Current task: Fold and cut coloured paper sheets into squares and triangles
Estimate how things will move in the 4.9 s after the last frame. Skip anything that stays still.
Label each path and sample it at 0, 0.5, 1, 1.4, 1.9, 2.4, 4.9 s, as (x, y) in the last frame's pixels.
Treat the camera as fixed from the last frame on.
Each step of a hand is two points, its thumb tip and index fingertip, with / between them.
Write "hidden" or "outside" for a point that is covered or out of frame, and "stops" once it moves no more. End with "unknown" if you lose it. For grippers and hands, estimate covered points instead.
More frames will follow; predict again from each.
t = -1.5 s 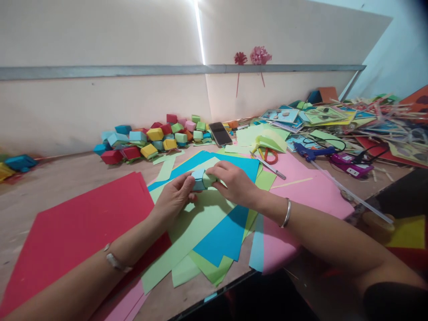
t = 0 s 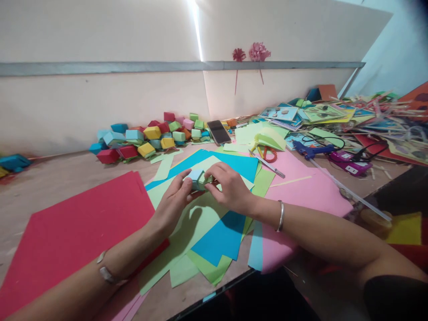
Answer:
small light blue and green paper box: (199, 179) (194, 176) (201, 178) (199, 181) (198, 182) (199, 179) (87, 160)
left hand: (191, 174)/(192, 169) (205, 185)/(192, 165) (203, 186)/(199, 167) (207, 189)/(199, 172) (205, 187)/(201, 172) (198, 179)/(200, 169) unknown
right hand: (209, 184)/(204, 183) (217, 180)/(202, 170) (207, 185)/(197, 166) (208, 186)/(205, 181) (205, 185)/(207, 184) (211, 177)/(211, 175) (208, 197)/(200, 201)

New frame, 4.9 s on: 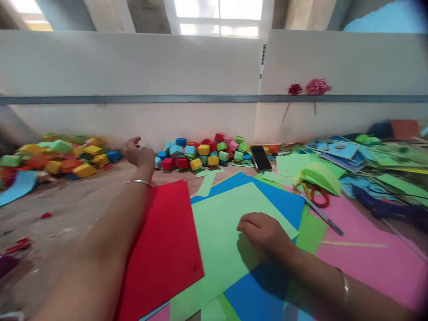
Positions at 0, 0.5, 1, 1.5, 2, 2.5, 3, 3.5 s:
right hand: (249, 232)/(240, 233) (251, 223)/(241, 223) (250, 241)/(236, 250) (254, 294)/(239, 279) outside/(209, 316) outside outside outside

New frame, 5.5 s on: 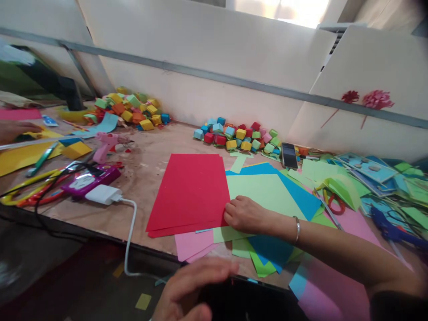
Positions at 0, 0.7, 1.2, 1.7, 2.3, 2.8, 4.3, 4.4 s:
light green cross-shaped paper cutout: (239, 162) (239, 162) (239, 162) (239, 162) (239, 162) (239, 162) (240, 159) (267, 145)
left hand: (211, 307)/(229, 272) (203, 232)/(201, 215) (181, 221)/(183, 229) (107, 137)/(132, 162) (197, 171)/(192, 161) (193, 173)/(191, 163) unknown
right hand: (229, 215)/(232, 220) (208, 156)/(200, 158) (205, 184)/(200, 175) (209, 183)/(203, 183) (212, 180)/(210, 181) (210, 180)/(208, 181) (244, 159)/(242, 158) (271, 149)/(271, 148)

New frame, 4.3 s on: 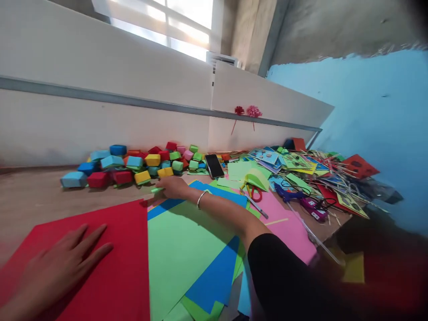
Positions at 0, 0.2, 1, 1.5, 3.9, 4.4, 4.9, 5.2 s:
light green cross-shaped paper cutout: (158, 192) (186, 166) (272, 173) stops
red paper sheet: (90, 263) (90, 263) (90, 263) (90, 263) (90, 263) (84, 291) (148, 275) (174, 278)
right hand: (164, 190)/(160, 189) (191, 169)/(191, 167) (244, 160)/(240, 159) (167, 249)/(161, 251) unknown

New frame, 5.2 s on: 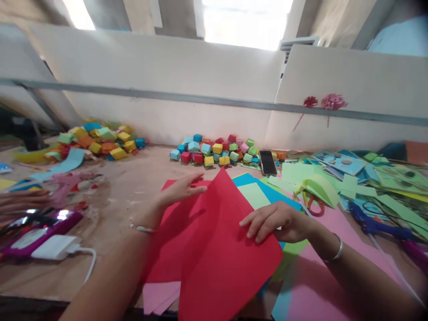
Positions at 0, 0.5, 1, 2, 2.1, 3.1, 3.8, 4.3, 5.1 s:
red paper sheet: (224, 245) (218, 216) (232, 221) (233, 224) (233, 224) (240, 216) (242, 213) stops
left hand: (210, 188)/(207, 175) (221, 181)/(216, 183) (239, 191)/(230, 198) (237, 203)/(229, 203) (236, 202)/(231, 203) (214, 200)/(216, 197) (221, 192)/(219, 192) stops
right hand: (268, 239)/(258, 250) (257, 198)/(253, 201) (254, 197)/(260, 202) (260, 189)/(261, 193) (260, 190)/(261, 193) (263, 191)/(263, 195) (263, 190)/(265, 192) (262, 190)/(263, 191) (265, 194)/(260, 194)

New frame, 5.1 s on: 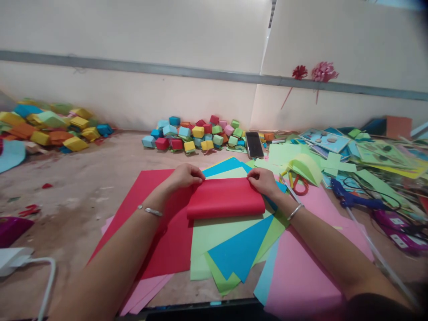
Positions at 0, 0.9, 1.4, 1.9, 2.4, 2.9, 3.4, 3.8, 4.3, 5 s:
left hand: (203, 182)/(204, 180) (224, 184)/(223, 177) (220, 210)/(227, 184) (229, 200)/(226, 185) (218, 218)/(230, 185) stops

